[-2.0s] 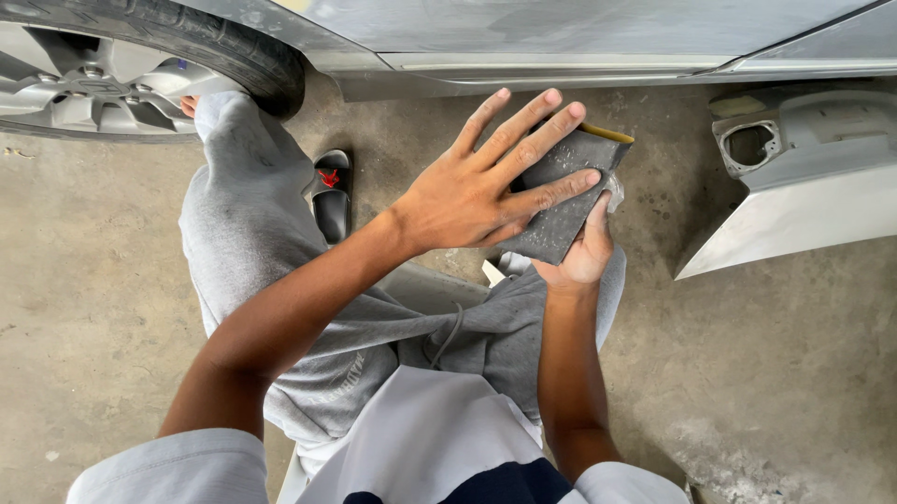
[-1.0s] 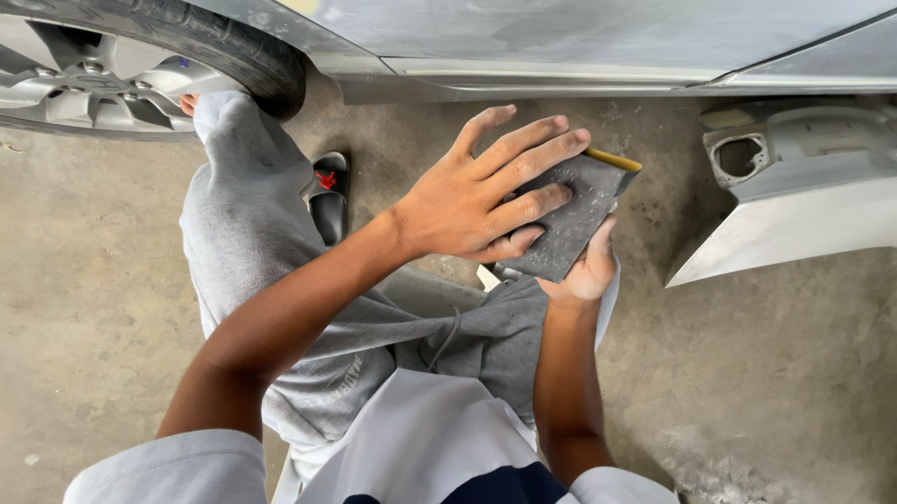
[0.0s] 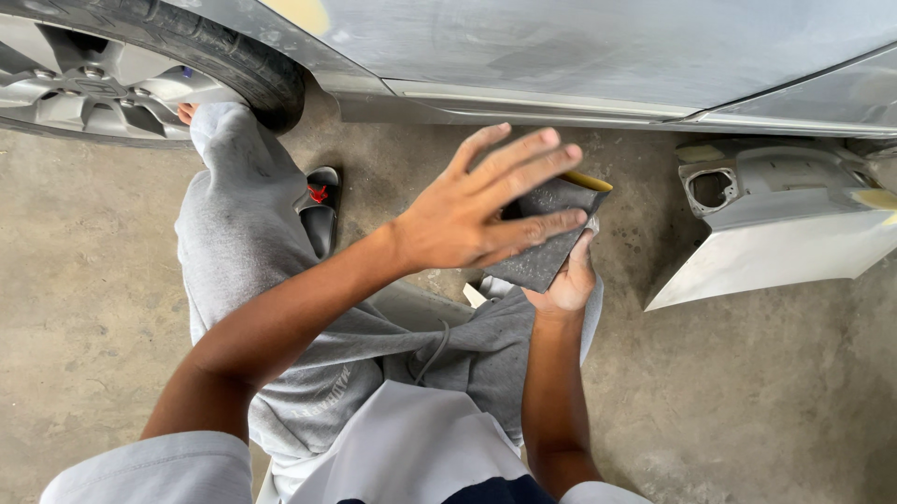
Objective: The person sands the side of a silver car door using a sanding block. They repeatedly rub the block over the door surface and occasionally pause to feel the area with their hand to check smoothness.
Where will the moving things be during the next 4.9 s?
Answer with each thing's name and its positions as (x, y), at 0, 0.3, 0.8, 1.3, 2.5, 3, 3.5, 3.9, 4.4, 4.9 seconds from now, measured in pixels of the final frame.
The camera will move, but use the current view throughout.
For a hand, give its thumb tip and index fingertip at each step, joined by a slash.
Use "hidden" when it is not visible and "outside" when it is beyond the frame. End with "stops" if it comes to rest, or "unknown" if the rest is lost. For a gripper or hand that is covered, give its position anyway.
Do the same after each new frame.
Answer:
yellow sanding block wrapped in gray sandpaper: (552, 231) (548, 227) (541, 232) (539, 230) (591, 214) stops
left hand: (540, 232)/(574, 217) (535, 240)/(552, 228) (545, 228)/(543, 208) (538, 215)/(537, 198) (530, 263)/(581, 181) (532, 256)/(578, 178) (550, 286)/(575, 177) (546, 281)/(573, 177) (545, 280)/(568, 174) (540, 276)/(571, 176)
right hand: (596, 234)/(557, 201) (592, 231)/(554, 198) (578, 238)/(533, 210) (572, 243)/(546, 187) (636, 237)/(602, 181) (634, 238)/(600, 181) (631, 241)/(599, 185) (628, 244)/(594, 187) stops

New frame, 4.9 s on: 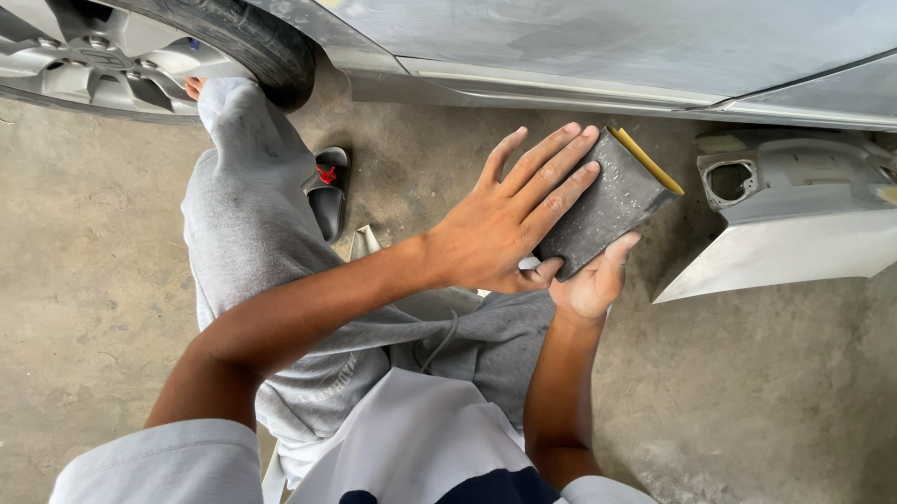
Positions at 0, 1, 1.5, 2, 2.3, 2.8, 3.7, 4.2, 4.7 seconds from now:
yellow sanding block wrapped in gray sandpaper: (605, 202) (608, 214) (600, 213) (606, 160) outside outside outside outside outside
clear plastic bag: hidden hidden (599, 210) (590, 191) stops
left hand: (553, 268)/(593, 166) (573, 283)/(611, 176) (560, 285)/(616, 217) (550, 240)/(602, 157) (511, 177)/(541, 116) (479, 193)/(510, 133) (495, 195)/(520, 140) (509, 216)/(535, 168) (488, 209)/(484, 185)
right hand: (642, 239)/(607, 178) (652, 236)/(625, 181) (628, 228)/(605, 176) (635, 170)/(660, 113) (870, 2)/outside outside outside outside outside

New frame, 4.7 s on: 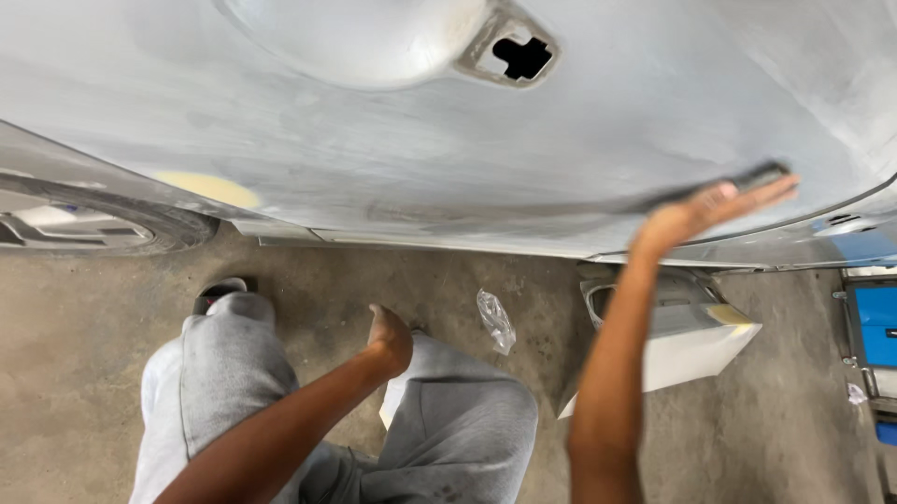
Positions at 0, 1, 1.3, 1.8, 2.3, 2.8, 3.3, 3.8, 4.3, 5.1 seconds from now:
yellow sanding block wrapped in gray sandpaper: (729, 186) (704, 171) (424, 97) (528, 113) (587, 195) (622, 225) (616, 245) (645, 249) (631, 249) (426, 216)
left hand: (403, 351)/(400, 325) (415, 363)/(414, 332) (415, 374)/(412, 346) (381, 353)/(385, 323) (354, 338)/(337, 325) (383, 352)/(371, 332) (353, 346)/(352, 318) (336, 356)/(341, 323) (362, 372)/(371, 342) (381, 367)/(385, 338)
right hand: (727, 178)/(798, 169) (652, 173)/(666, 132) (509, 159)/(513, 110) (503, 142)/(603, 101) (575, 193)/(629, 194) (609, 218)/(654, 240) (616, 246)/(648, 252) (653, 244)/(684, 247) (636, 244)/(669, 246) (424, 219)/(463, 226)

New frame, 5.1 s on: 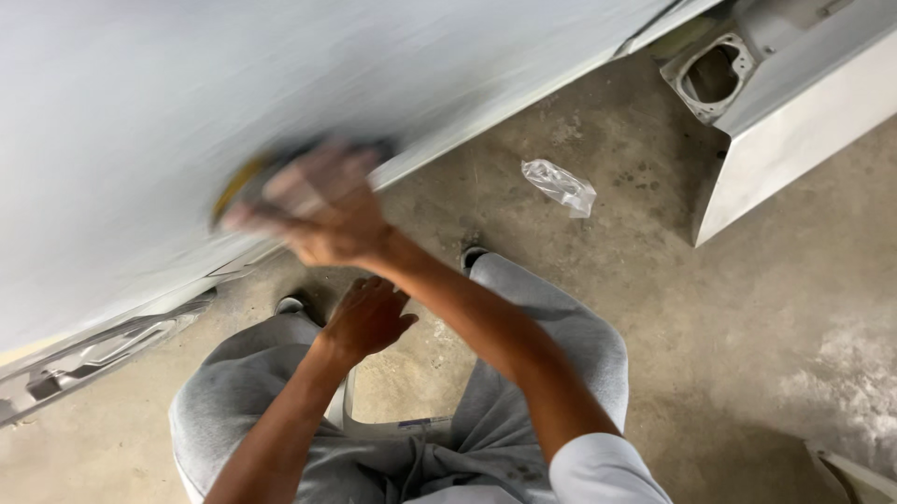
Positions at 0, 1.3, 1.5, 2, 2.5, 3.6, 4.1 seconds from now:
yellow sanding block wrapped in gray sandpaper: (294, 175) (489, 71) (549, 58) (554, 50) (349, 258) (313, 242) (355, 77)
left hand: (413, 321)/(409, 288) (347, 323)/(318, 341) (325, 325)/(304, 337) (323, 310)/(310, 314) (288, 250)/(309, 247) (336, 237)/(390, 226) (317, 133)/(369, 123)
right hand: (317, 169)/(330, 164) (461, 130)/(512, 97) (555, 74)/(608, 36) (557, 31)/(628, 6) (366, 262)/(374, 211) (516, 285)/(513, 248) (506, 283)/(501, 248)

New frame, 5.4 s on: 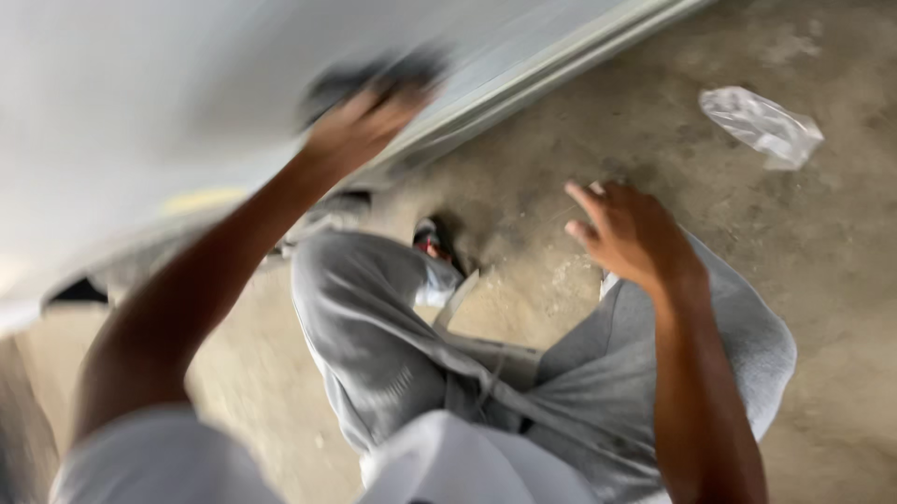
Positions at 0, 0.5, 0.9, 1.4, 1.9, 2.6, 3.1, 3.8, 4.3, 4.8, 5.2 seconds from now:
yellow sanding block wrapped in gray sandpaper: (371, 81) (456, 21) outside (384, 86) (311, 140) (418, 58) (346, 111) (409, 59) (332, 107) (297, 136) (452, 5)
left hand: (399, 109)/(424, 70) (427, 102)/(472, 68) (450, 78)/(506, 52) (408, 122)/(452, 83) (378, 148)/(403, 107) (396, 121)/(439, 91) (335, 167)/(387, 135) (420, 118)/(456, 73) (383, 118)/(414, 86) (362, 129)/(389, 103) (457, 62)/(500, 30)
right hand: (573, 224)/(576, 186) (554, 227)/(559, 189) (545, 227)/(553, 193) (553, 244)/(560, 214) (552, 242)/(560, 211) (554, 265)/(563, 232) (540, 248)/(550, 212) (548, 256)/(560, 226) (555, 251)/(567, 224) (543, 256)/(554, 221) (523, 233)/(532, 195)

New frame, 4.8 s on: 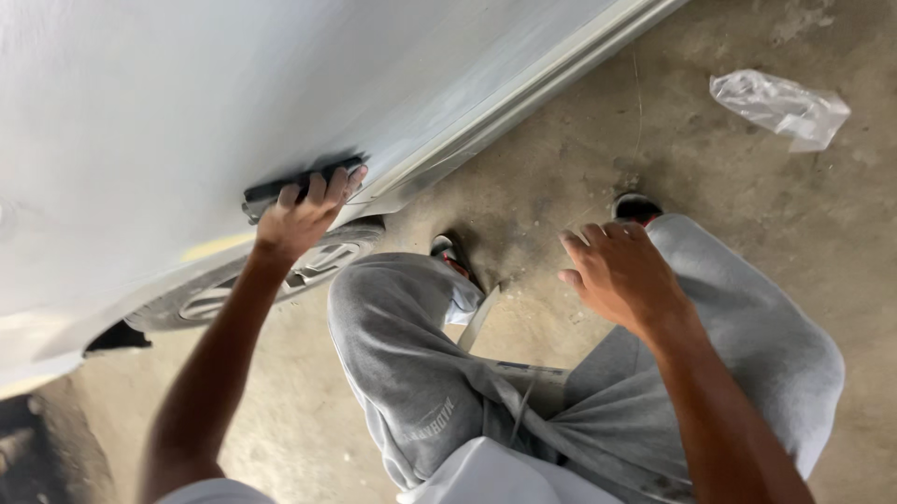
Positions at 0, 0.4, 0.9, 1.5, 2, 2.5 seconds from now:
yellow sanding block wrapped in gray sandpaper: (303, 185) (439, 37) outside (502, 8) outside (422, 51)
left hand: (366, 168)/(388, 141) (451, 90)/(490, 55) (516, 55)/(568, 8) (516, 39)/outside (518, 54)/outside (466, 80)/(484, 22)
right hand: (561, 274)/(568, 236) (537, 254)/(542, 213) (540, 255)/(547, 217) (540, 259)/(546, 216) (544, 270)/(550, 230) (564, 274)/(573, 239)

